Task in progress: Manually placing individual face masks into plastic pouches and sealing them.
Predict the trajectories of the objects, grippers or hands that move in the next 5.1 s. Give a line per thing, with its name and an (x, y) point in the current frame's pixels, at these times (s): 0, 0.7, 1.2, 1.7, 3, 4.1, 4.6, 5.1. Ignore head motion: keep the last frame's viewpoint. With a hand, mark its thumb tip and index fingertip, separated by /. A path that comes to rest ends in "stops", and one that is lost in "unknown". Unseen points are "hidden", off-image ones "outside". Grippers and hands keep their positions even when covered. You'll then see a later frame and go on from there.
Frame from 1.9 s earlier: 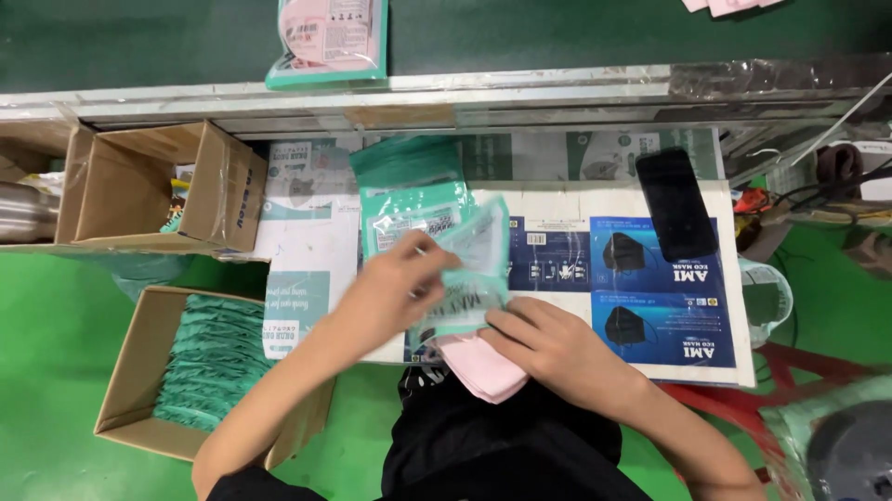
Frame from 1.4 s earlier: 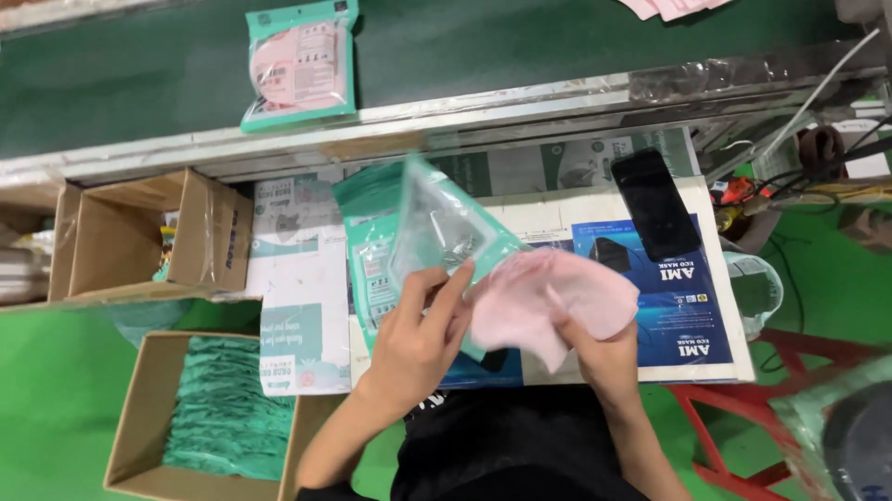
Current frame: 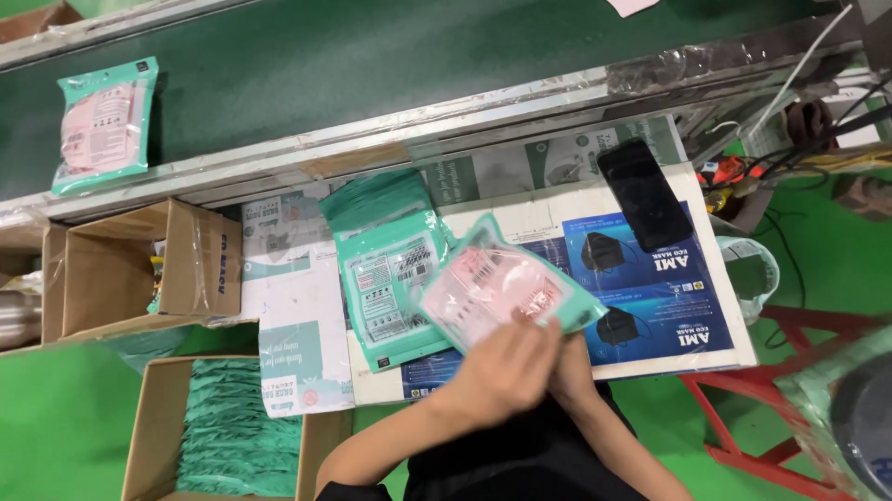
teal and clear plastic pouch: (505, 292) (610, 327) (601, 338) (573, 324) outside stops
stack of pink face masks: (495, 295) hidden hidden hidden outside stops
stack of pink face masks: (631, 6) (631, 6) (631, 6) (631, 6) (631, 6) (631, 6) (631, 6) outside
left hand: (538, 357)/(552, 317) (590, 338)/(594, 314) (529, 352)/(541, 331) (482, 327)/(486, 315) (401, 237)/(357, 213) (399, 206)/(386, 196) (399, 209)/(400, 191) (411, 197)/(401, 185)
right hand: (541, 317)/(532, 298) (622, 328)/(624, 305) (608, 345)/(598, 320) (580, 316)/(569, 300) (471, 23)/outside (482, 37)/outside (479, 39)/outside (472, 24)/outside

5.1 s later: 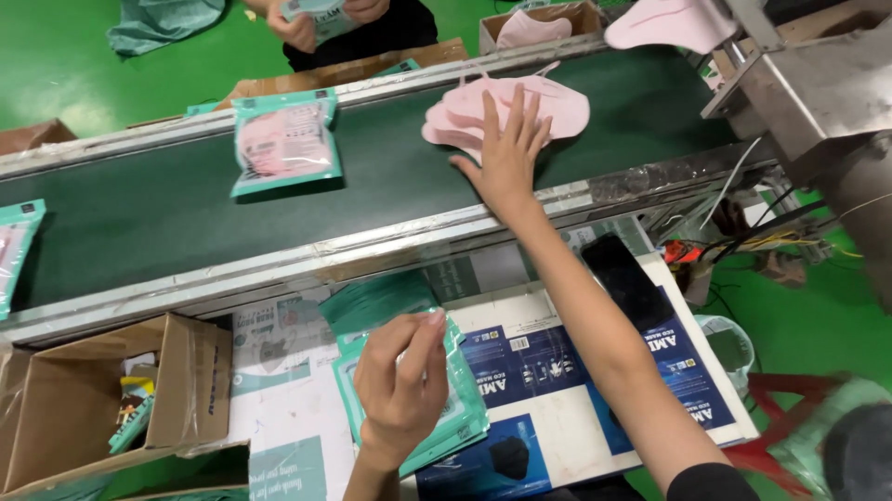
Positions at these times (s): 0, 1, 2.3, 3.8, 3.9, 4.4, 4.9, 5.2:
stack of pink face masks: (506, 114) (543, 311) (538, 378) outside outside outside (614, 416) (603, 394)
teal and clear plastic pouch: (439, 404) (439, 404) (439, 404) (425, 423) (431, 429) (496, 475) (581, 366) (522, 367)
left hand: (434, 325)/(437, 319) (529, 352)/(538, 345) (552, 428)/(542, 392) (416, 475)/(433, 446) (427, 476)/(445, 443) (483, 471)/(494, 444) (537, 416)/(559, 379) (568, 395)/(568, 358)
right hand: (450, 162)/(483, 96) (569, 401)/(566, 363) (573, 426)/(567, 376) outside outside (554, 499)/(526, 483) (631, 462)/(636, 406) (621, 430)/(623, 378)

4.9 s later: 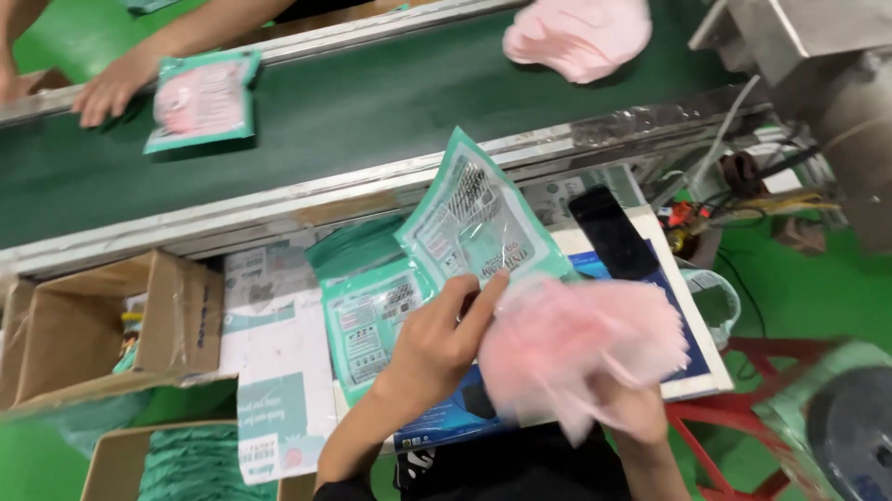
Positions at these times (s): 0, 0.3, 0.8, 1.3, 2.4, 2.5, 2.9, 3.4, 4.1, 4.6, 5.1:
stack of pink face masks: (581, 341) (570, 319) (590, 283) (574, 274) (510, 310) (505, 311) (481, 275) (484, 271) (504, 285) (512, 344) hidden
teal and clear plastic pouch: (481, 230) (436, 236) (433, 228) (439, 232) (423, 247) (424, 231) (467, 246) (472, 242) (515, 279) (521, 341) (540, 333)
left hand: (476, 308)/(493, 270) (508, 292)/(506, 254) (486, 274)/(487, 243) (481, 273)/(486, 240) (486, 313)/(495, 287) (485, 311)/(493, 288) (508, 346)/(518, 312) (506, 340)/(515, 306) (526, 373)/(540, 330) (516, 339)/(518, 314) (523, 337)/(527, 314)
right hand: (578, 368)/(589, 320) (570, 338)/(580, 295) (586, 309)/(600, 271) (578, 304)/(591, 266) (537, 325)/(528, 303) (529, 333)/(533, 291) (526, 316)/(525, 290) (527, 320)/(518, 319) (546, 334)/(553, 303) (561, 342)/(545, 322) (560, 342)/(555, 319)

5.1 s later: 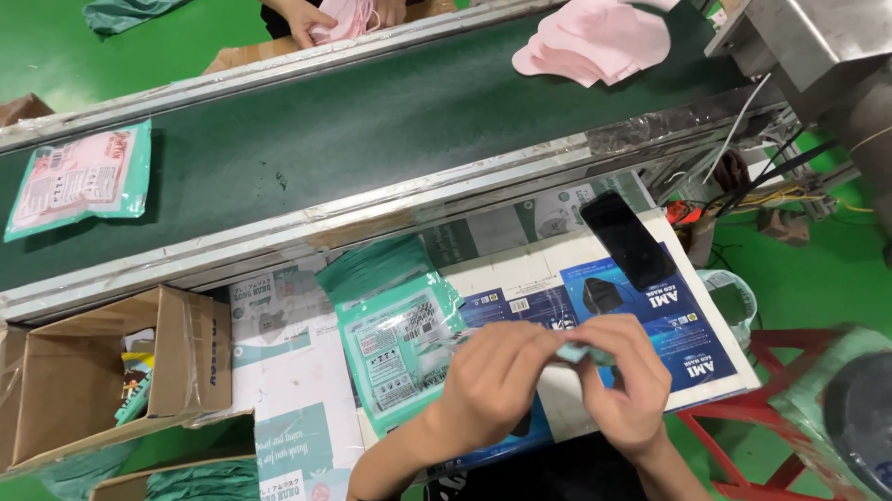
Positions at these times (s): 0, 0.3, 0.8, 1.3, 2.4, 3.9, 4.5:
teal and clear plastic pouch: (571, 355) (559, 358) (543, 350) (519, 338) (264, 148) (264, 156) (264, 156)
stack of pink face masks: (594, 42) (594, 42) (594, 42) (594, 42) (594, 42) (536, 331) (540, 334)
left hand: (551, 360)/(557, 336) (544, 374)/(547, 353) (513, 364)/(522, 352) (475, 348)/(474, 342) (302, 338)/(234, 355) (538, 365)/(497, 288) (533, 361)/(485, 295)
right hand: (582, 360)/(578, 337) (582, 362)/(575, 342) (566, 351)/(566, 330) (564, 331)/(559, 310) (349, 161)/(357, 105) (562, 359)/(565, 291) (567, 351)/(579, 311)

